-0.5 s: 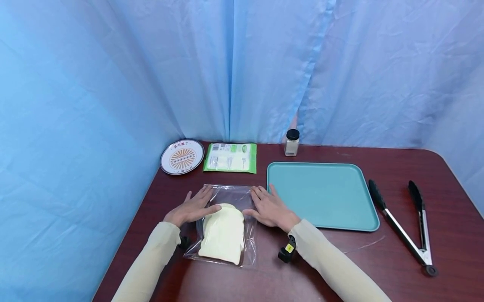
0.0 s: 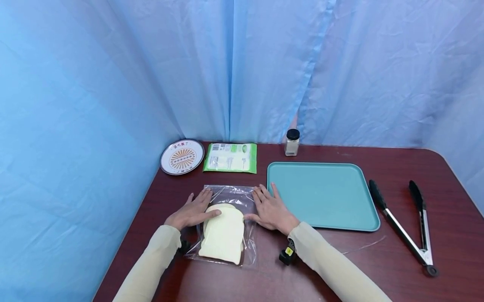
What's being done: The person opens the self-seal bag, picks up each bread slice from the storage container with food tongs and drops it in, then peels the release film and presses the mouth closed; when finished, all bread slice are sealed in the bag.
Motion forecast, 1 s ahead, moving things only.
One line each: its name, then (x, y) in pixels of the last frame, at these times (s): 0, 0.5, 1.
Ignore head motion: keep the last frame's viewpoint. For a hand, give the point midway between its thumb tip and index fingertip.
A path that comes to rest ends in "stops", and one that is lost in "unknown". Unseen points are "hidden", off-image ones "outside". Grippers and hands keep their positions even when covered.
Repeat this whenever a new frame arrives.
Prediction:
right hand: (252, 202) (258, 194) (320, 179)

